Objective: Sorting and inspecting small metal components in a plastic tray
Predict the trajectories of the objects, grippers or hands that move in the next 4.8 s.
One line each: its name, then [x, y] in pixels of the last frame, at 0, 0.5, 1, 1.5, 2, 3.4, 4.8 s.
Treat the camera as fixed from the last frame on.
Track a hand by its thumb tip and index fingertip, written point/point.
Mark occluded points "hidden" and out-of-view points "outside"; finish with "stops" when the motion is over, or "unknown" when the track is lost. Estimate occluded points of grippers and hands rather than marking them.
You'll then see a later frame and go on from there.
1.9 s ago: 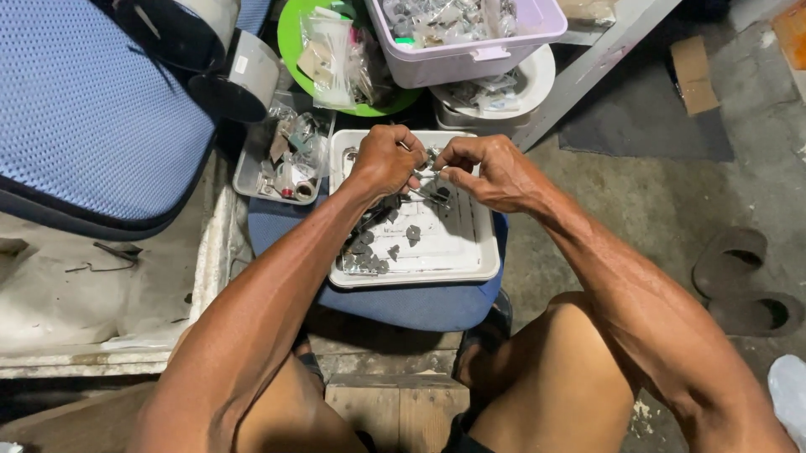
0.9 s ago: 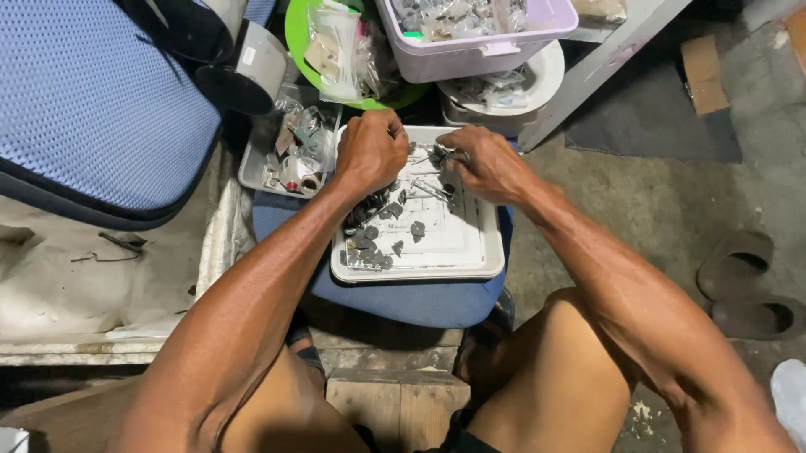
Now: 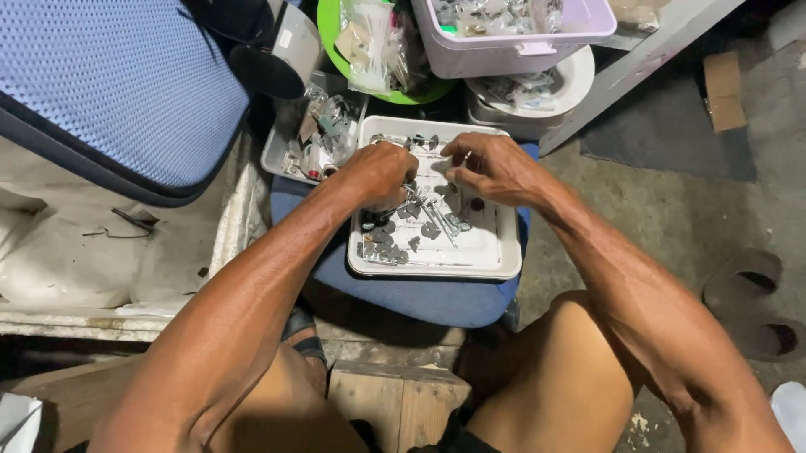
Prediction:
silver twist drill bit: hidden hidden [447, 166] [454, 145] [453, 147] hidden [457, 139]
left hand: [398, 196]/[406, 188] [395, 211]/[397, 202] [431, 170]/[430, 168] [441, 157]/[442, 163] [443, 151]/[447, 158] [412, 176]/[417, 174] [389, 184]/[394, 181]
right hand: [449, 176]/[446, 161] [439, 172]/[433, 148] [467, 171]/[457, 161] [478, 151]/[470, 133] [465, 144]/[463, 136] [480, 179]/[476, 158] [444, 176]/[435, 169]

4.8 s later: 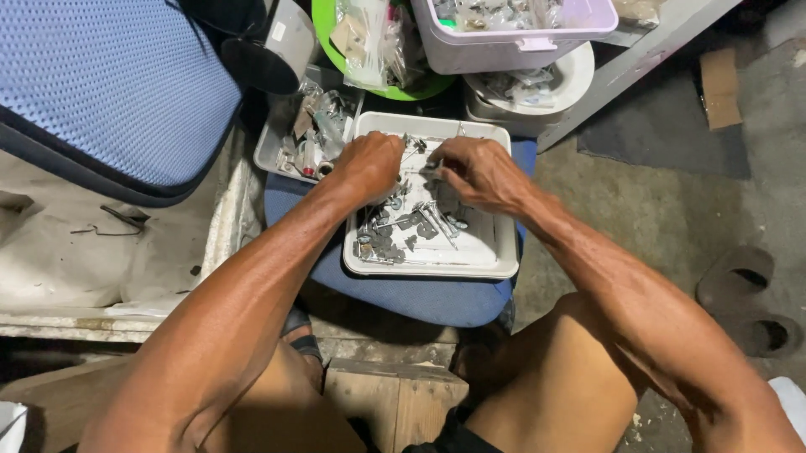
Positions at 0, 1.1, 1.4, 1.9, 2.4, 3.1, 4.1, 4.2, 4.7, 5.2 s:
thin metal mandrel rod: hidden [425, 157] [437, 162] [443, 146] [467, 177] [398, 185] [429, 175] [429, 175] [430, 158] [435, 170]
left hand: [385, 181]/[390, 178] [410, 166]/[406, 174] [425, 163]/[422, 166] [452, 159]/[450, 139] [442, 184]/[428, 171] [390, 188]/[392, 181] [418, 182]/[420, 159] [424, 181]/[427, 166] [415, 169]/[417, 151] [428, 179]/[427, 163]
right hand: [441, 174]/[432, 167] [440, 166]/[431, 152] [450, 164]/[441, 151] [449, 160]/[452, 144] [484, 180]/[486, 174] [423, 217]/[418, 204] [433, 178]/[438, 163] [435, 179]/[439, 168] [447, 164]/[444, 165] [445, 174]/[452, 179]

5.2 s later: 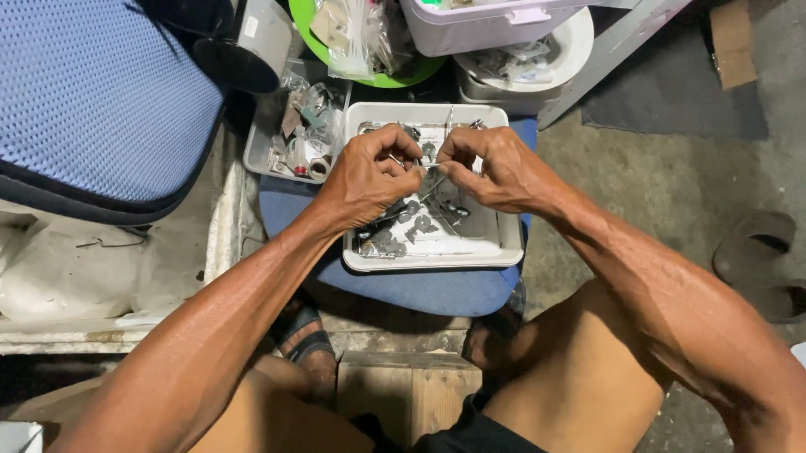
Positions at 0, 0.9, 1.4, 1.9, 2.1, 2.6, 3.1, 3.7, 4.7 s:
metal mandrel with dark disc: hidden hidden hidden hidden hidden [413, 160] [424, 140] [450, 159] [428, 161]
left hand: [423, 173]/[422, 156] [434, 161]/[423, 157] [436, 148]/[423, 157] [388, 137]/[382, 123] [377, 130]/[379, 118] [386, 170]/[395, 166] [416, 154]/[420, 139] [397, 166]/[403, 140] [412, 178]/[408, 180]
right hand: [441, 167]/[449, 171] [431, 168]/[435, 159] [455, 159]/[452, 153] [449, 181]/[443, 167] [417, 180]/[409, 171] [429, 163]/[428, 153] [439, 146]/[430, 140] [469, 159]/[463, 157] [433, 166]/[436, 157]

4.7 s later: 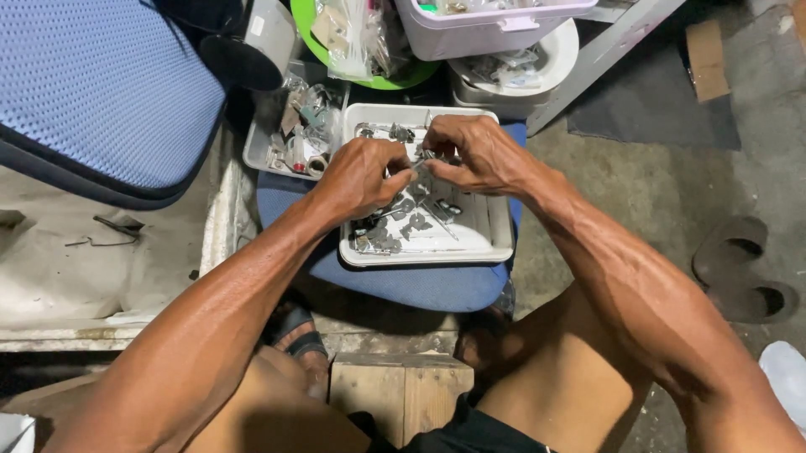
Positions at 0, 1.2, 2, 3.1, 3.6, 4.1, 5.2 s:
metal mandrel with dark disc: [424, 157] [445, 137] [448, 152] [431, 155] hidden hidden hidden
left hand: [409, 174]/[405, 176] [428, 145]/[425, 142] [405, 140]/[415, 134] [362, 191]/[368, 182] [362, 204]/[366, 200] [368, 176]/[378, 163] [409, 146]/[407, 133]
right hand: [430, 162]/[432, 153] [460, 142]/[467, 146] [465, 155]/[457, 149] [442, 173]/[435, 163] [422, 187]/[415, 184] [405, 185]/[399, 178] [418, 143]/[416, 137]

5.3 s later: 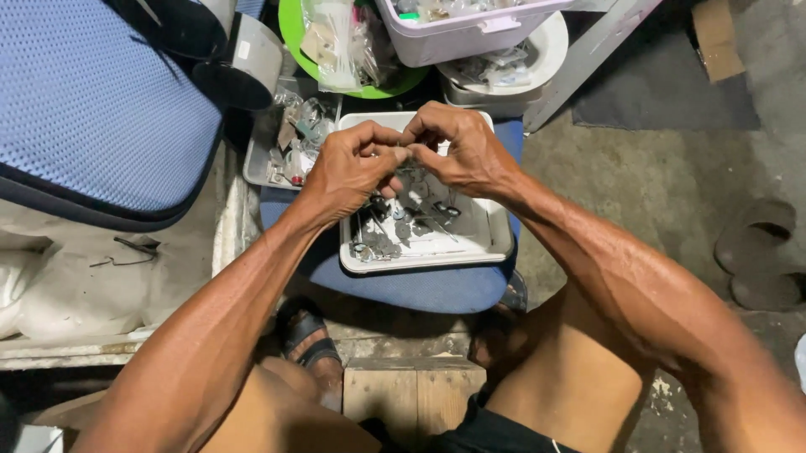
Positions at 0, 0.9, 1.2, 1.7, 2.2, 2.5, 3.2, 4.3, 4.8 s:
bunch of thin metal rotary bits: hidden hidden hidden hidden hidden [395, 149] [411, 155] [391, 163] [397, 151]
left hand: [404, 156]/[405, 146] [369, 172]/[369, 171] [364, 172]/[369, 170] [369, 168]/[370, 174] [375, 158]/[376, 163] [391, 148]/[397, 158] [407, 148]/[414, 151] [384, 183]/[383, 180] [388, 163]/[387, 163]
right hand: [408, 148]/[408, 144] [416, 177]/[402, 171] [419, 181]/[414, 173] [423, 161]/[428, 164] [432, 164]/[423, 162] [427, 161]/[421, 158] [417, 162]/[416, 150] [421, 160]/[406, 153] [417, 153]/[411, 147]

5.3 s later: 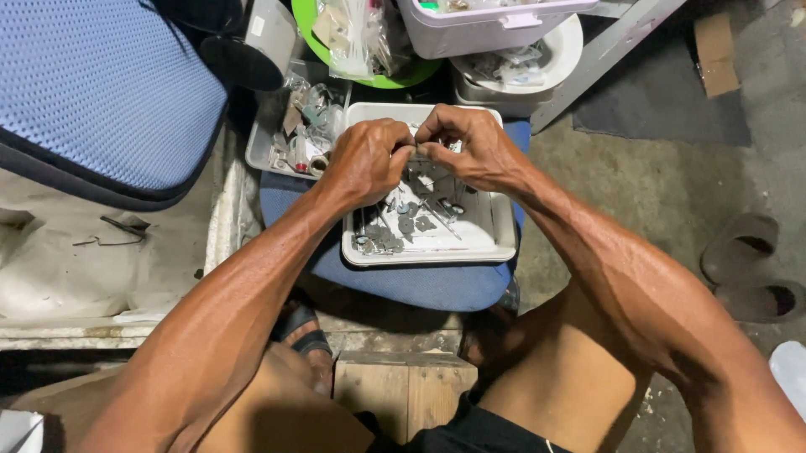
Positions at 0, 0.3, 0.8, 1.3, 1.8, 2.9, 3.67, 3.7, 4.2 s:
bunch of thin metal rotary bits: [414, 147] [422, 129] [398, 142] [400, 145] [400, 145] [450, 151] [416, 132] [417, 131] [417, 139]
left hand: [407, 151]/[408, 151] [419, 138]/[419, 125] [397, 157]/[402, 136] [392, 156]/[396, 144] [393, 157]/[397, 148] [440, 160]/[449, 152] [410, 129]/[411, 122] stops
right hand: [423, 147]/[419, 141] [437, 129]/[433, 126] [458, 136]/[455, 134] [480, 169]/[466, 159] [457, 172]/[449, 152] [449, 151]/[449, 160] [445, 146]/[445, 158] [445, 146]/[445, 157] [435, 150]/[438, 152]

